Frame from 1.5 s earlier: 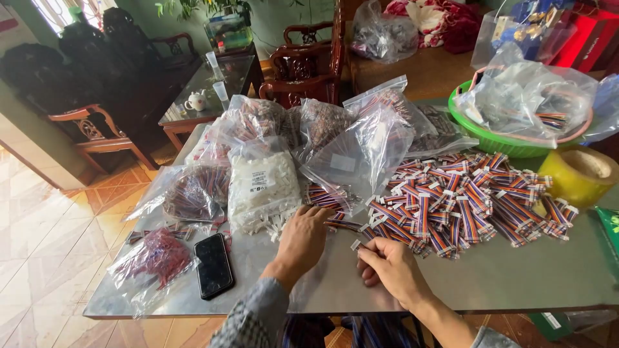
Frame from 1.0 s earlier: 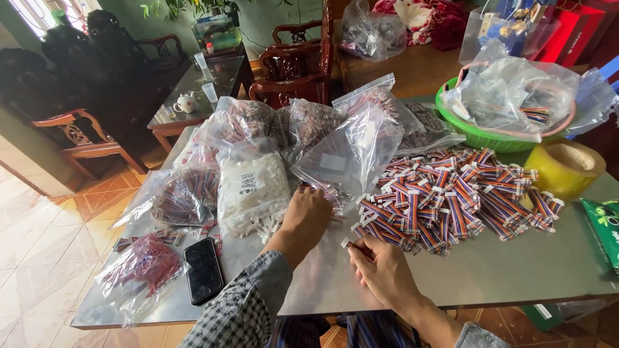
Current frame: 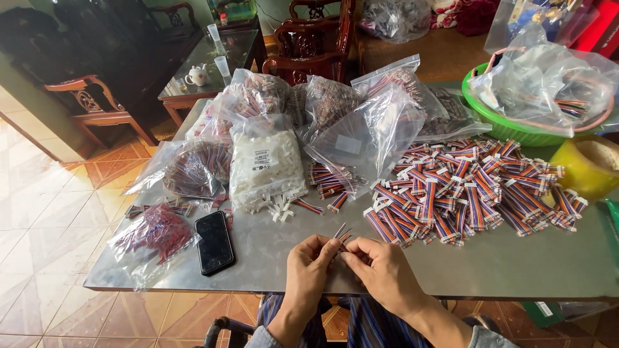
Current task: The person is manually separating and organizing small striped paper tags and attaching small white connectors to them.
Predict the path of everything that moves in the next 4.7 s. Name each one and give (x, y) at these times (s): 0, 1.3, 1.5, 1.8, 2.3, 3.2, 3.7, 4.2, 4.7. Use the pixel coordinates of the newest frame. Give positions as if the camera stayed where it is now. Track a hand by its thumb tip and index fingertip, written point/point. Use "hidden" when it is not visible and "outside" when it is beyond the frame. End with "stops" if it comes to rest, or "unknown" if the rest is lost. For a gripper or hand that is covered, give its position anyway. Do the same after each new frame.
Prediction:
striped ribbon cable: (342, 244) (350, 248) (348, 247) (346, 260) (349, 278) (356, 284) (345, 257) (351, 249) (355, 247)
left hand: (337, 240)/(339, 253) (346, 268)/(332, 257) (343, 269)/(328, 256) (344, 283)/(333, 267) (342, 254)/(341, 257) (350, 257)/(348, 259) (329, 245)/(326, 260) (291, 218)/(282, 216) (324, 253)/(329, 252)
right hand: (341, 257)/(346, 263) (340, 258)/(347, 264) (339, 257)/(342, 259) (339, 259)/(345, 263) (338, 263)/(341, 271) (340, 267)/(340, 272) (334, 255)/(335, 263) (344, 248)/(348, 258) (348, 245)/(347, 255)

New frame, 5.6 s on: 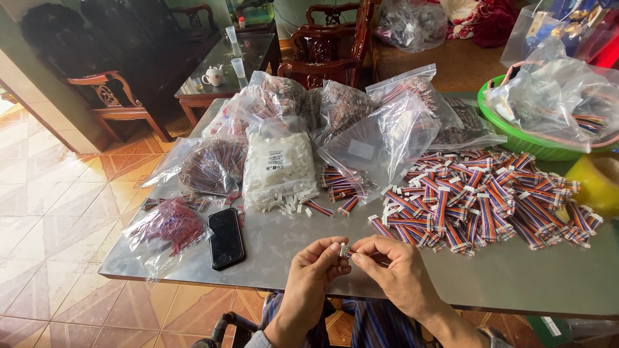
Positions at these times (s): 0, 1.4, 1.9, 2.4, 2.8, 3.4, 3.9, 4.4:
striped ribbon cable: (364, 256) (367, 258) (368, 258) (369, 262) (369, 264) (365, 259) (360, 286) (354, 252)
left hand: (338, 246)/(347, 241) (340, 246)/(348, 243) (344, 246)/(352, 244) (345, 254)/(353, 249) (344, 259)/(351, 250) (329, 251)/(338, 245) (346, 250)/(348, 261) (361, 273)/(365, 279)
right hand: (354, 256)/(352, 261) (355, 256)/(356, 259) (358, 258)/(361, 270) (358, 258)/(362, 271) (359, 260)/(360, 271) (354, 256)/(355, 266) (340, 269)/(339, 273) (351, 258)/(351, 261)

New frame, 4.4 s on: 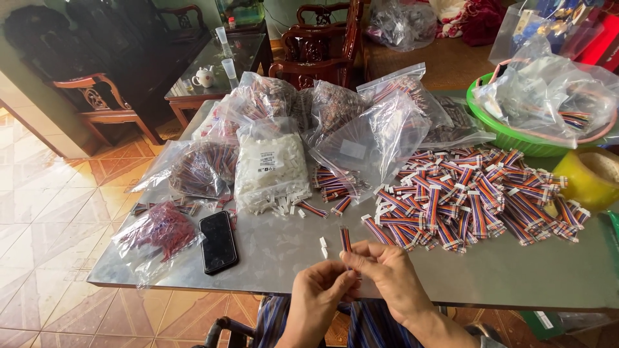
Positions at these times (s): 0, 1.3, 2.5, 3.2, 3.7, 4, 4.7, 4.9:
striped ribbon cable: (347, 251) (353, 303) (363, 295) (353, 277) (367, 254) (362, 256) stops
small white connector: (325, 253) (325, 253) (325, 253) (325, 253) (333, 252) (338, 251) stops
left hand: (354, 272)/(358, 278) (345, 271)/(344, 262) (347, 264)/(339, 239) (343, 263)/(331, 243) (327, 251)/(326, 251) (334, 250)/(337, 248) (337, 249)/(343, 243) (337, 250)/(345, 245)
right hand: (344, 257)/(344, 261) (339, 285)/(342, 290) (345, 284)/(364, 289) (341, 269)/(342, 277) (358, 255)/(362, 267) (355, 256)/(352, 264) stops

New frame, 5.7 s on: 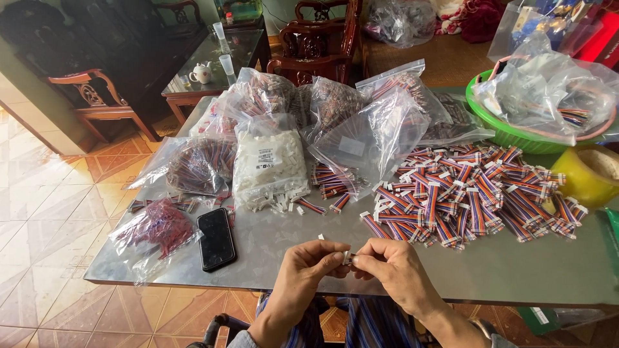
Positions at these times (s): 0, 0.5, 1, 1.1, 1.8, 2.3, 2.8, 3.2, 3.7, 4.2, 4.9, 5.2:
striped ribbon cable: (364, 262) (365, 263) (366, 262) (365, 262) (360, 260) (359, 263) (356, 263) (357, 261) (355, 257) (353, 261) stops
small white connector: (346, 257) (347, 259) (350, 259) (348, 258) (343, 256) (343, 258) (343, 255) (341, 255) (339, 251) (342, 252) (350, 242) (354, 238)
left hand: (343, 255)/(350, 250) (344, 259)/(350, 251) (346, 260)/(352, 253) (344, 259)/(350, 253) (339, 255)/(346, 250) (341, 258)/(346, 252) (341, 256)/(345, 250) (337, 254)/(344, 249) (336, 250)/(342, 243) (339, 250)/(343, 261) (336, 248)/(336, 263) (336, 249)/(335, 265)
right hand: (353, 258)/(355, 271) (355, 262)/(357, 275) (357, 262)/(361, 276) (355, 262)/(357, 275) (349, 258)/(350, 268) (347, 264)/(350, 269) (345, 265)/(350, 273) (347, 260)/(352, 266) (345, 255)/(345, 264) (343, 259)/(342, 267) (341, 262)/(344, 272) (339, 261)/(340, 272)

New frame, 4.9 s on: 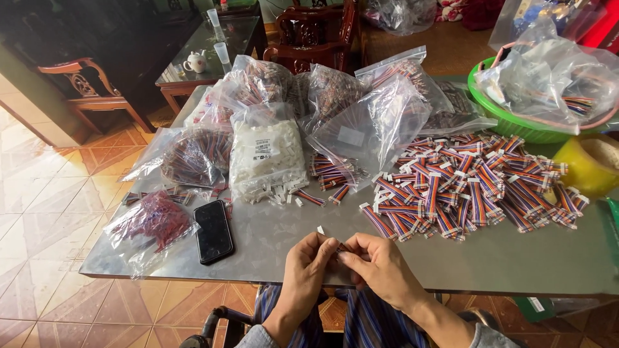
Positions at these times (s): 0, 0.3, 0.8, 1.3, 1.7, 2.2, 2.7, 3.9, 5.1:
striped ribbon cable: (351, 252) (350, 252) (370, 230) (373, 231) (365, 250) (360, 257) (357, 262) (360, 268) (359, 269)
small white connector: (349, 233) (352, 229) (357, 223) (358, 224) (349, 233) (346, 235) (345, 237) (348, 243) (348, 243)
left hand: (334, 239)/(334, 254) (334, 241)/(333, 256) (318, 207)/(320, 189) (349, 208)/(346, 219) (346, 223)/(341, 243) (347, 243)/(347, 229) (348, 242)/(349, 233) (350, 250)/(353, 241) (349, 249)/(350, 239)
right hand: (340, 253)/(342, 263) (338, 252)/(339, 263) (358, 230)/(361, 242) (360, 233)/(358, 236) (353, 235)/(357, 248) (354, 246)/(351, 249) (353, 247)/(352, 254) (353, 255)/(360, 263) (352, 257)/(353, 260)

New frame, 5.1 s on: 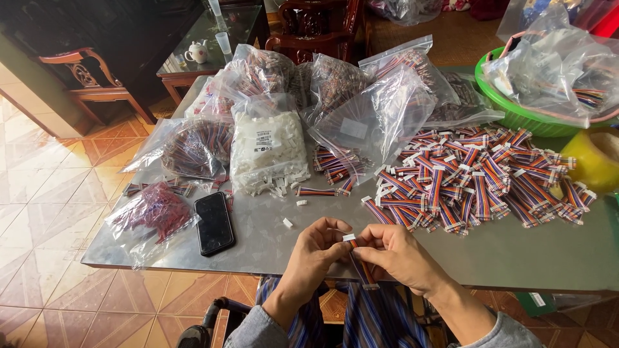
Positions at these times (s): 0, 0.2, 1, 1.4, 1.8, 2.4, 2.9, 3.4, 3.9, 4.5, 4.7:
striped ribbon cable: (360, 263) (364, 264) (365, 257) (357, 251) (361, 260) (355, 251) (356, 251) (352, 246) (353, 245) (382, 211) (382, 211)
small white connector: (349, 237) (350, 239) (351, 235) (348, 236) (345, 236) (343, 230) (343, 227) (342, 222) (343, 220) (369, 199) (369, 199)
left hand: (350, 243)/(350, 233) (350, 245)/(350, 233) (349, 234)/(355, 232) (344, 230)/(346, 239) (345, 229)/(346, 240) (347, 239)/(350, 224) (350, 233)/(349, 220) (347, 233)/(346, 215) (350, 231)/(348, 213) (300, 187)/(315, 184) (304, 185)/(311, 188)
right hand: (352, 250)/(354, 253) (356, 247)/(357, 256) (356, 249)/(361, 255) (353, 248)/(358, 256) (345, 250)/(361, 259) (348, 258)/(361, 257) (352, 249)/(359, 261) (346, 256)/(358, 262) (350, 251)/(352, 253) (383, 217)/(384, 208) (364, 239)/(368, 217)

